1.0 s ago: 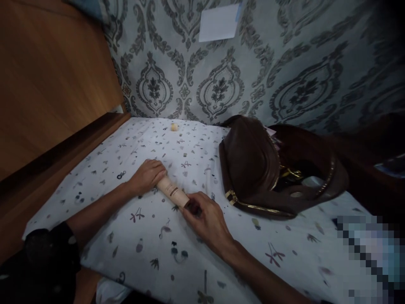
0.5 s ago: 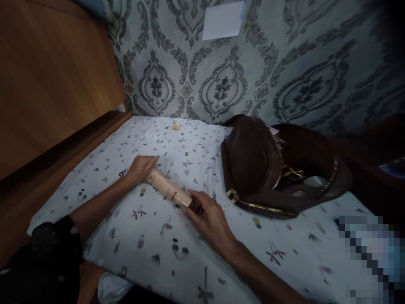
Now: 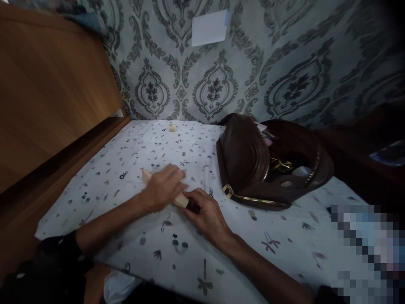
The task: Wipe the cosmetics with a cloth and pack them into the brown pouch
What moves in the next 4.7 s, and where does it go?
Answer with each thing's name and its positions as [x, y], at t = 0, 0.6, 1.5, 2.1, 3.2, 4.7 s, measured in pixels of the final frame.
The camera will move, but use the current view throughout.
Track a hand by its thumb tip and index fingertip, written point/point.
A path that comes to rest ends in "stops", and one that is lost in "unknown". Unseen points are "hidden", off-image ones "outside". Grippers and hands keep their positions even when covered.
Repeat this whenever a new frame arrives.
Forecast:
beige cosmetic tube: [171, 193] [169, 193] [159, 190] [166, 199] [164, 202] [163, 196]
left hand: [184, 180]/[183, 182] [158, 173]/[152, 179] [192, 196]/[187, 198] [146, 180]/[144, 186] [151, 180]/[148, 186] [137, 168]/[128, 182]
right hand: [184, 207]/[182, 201] [183, 208]/[181, 198] [187, 210]/[188, 177] [181, 214]/[177, 201] [178, 215]/[175, 205] [178, 207]/[179, 201]

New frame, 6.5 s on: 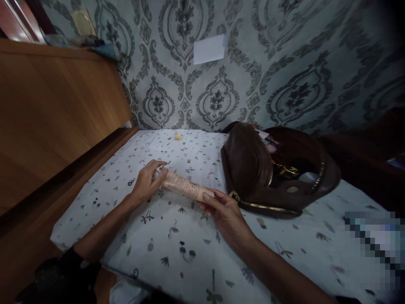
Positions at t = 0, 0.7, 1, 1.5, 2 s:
beige cosmetic tube: [186, 187] [181, 190] [188, 192] [186, 191] [194, 178]
white wiping cloth: [159, 173] [151, 175] [175, 183] [163, 169] hidden
left hand: [165, 169]/[168, 166] [154, 159]/[157, 166] [178, 184]/[181, 174] [164, 159]/[168, 151] unknown
right hand: [202, 193]/[200, 190] [195, 206]/[194, 192] [197, 195]/[195, 202] [198, 195]/[195, 206] [196, 199]/[193, 203]

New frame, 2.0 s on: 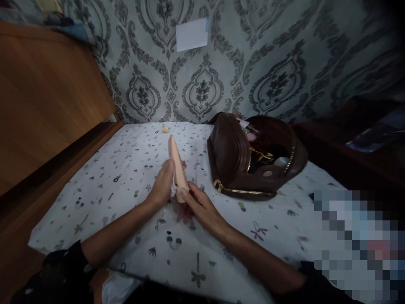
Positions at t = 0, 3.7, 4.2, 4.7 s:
beige cosmetic tube: [178, 169] [252, 140] [253, 140] [254, 143]
right hand: [180, 189]/[178, 193] [249, 136]/[252, 135] [249, 138]/[251, 133] [250, 144]/[249, 134]

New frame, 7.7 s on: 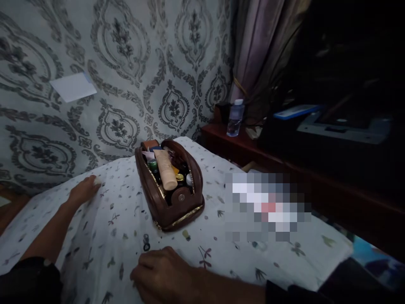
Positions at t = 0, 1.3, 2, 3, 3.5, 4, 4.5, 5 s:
white wiping cloth: hidden [98, 291] [97, 284] [91, 283] [93, 291] [91, 293] [91, 303] [94, 294]
small yellow cosmetic jar: hidden [113, 273] [105, 285] [107, 267] [114, 265] [108, 280] [109, 271] [105, 275]
right hand: [138, 285]/[139, 282] [109, 294]/[108, 266] outside/[110, 272] [100, 287]/[116, 259] [108, 280]/[118, 261] [112, 290]/[110, 272] [103, 289]/[104, 254] [103, 284]/[101, 261]

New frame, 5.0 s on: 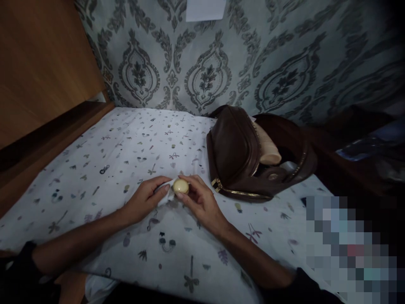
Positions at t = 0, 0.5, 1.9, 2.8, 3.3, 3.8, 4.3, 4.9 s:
beige cosmetic tube: [266, 145] [266, 145] [266, 145] [266, 145] [266, 145] [266, 145] [266, 145] [280, 136]
white wiping cloth: [167, 193] [176, 191] [170, 197] [172, 204] hidden hidden hidden hidden
small yellow cosmetic jar: [181, 187] [186, 182] [183, 181] [195, 186] [308, 125] [320, 127] [336, 147] [368, 145]
left hand: [172, 186]/[178, 183] [168, 193]/[185, 178] [175, 190]/[179, 195] [173, 202]/[170, 198] unknown
right hand: [177, 192]/[175, 177] [182, 188]/[185, 179] [182, 189]/[187, 178] [185, 196]/[190, 179] [286, 131]/[294, 120] [297, 133]/[300, 125] [311, 151]/[309, 142] [334, 147]/[337, 136]

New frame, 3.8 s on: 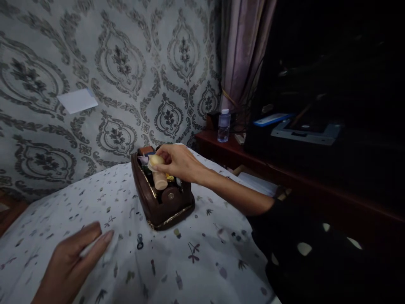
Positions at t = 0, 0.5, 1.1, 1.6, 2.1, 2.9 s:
beige cosmetic tube: [158, 176] [158, 176] [160, 166] [155, 159] [157, 162] [161, 169]
white wiping cloth: hidden hidden hidden [154, 166] [154, 168] [140, 184]
small yellow cosmetic jar: [156, 162] [171, 167] [177, 162] [160, 182] [157, 184] [155, 183]
right hand: [155, 167]/[156, 160] [170, 171]/[168, 166] [175, 165]/[174, 158] [162, 184]/[160, 178] [161, 181]/[160, 180] [177, 174]/[175, 176]

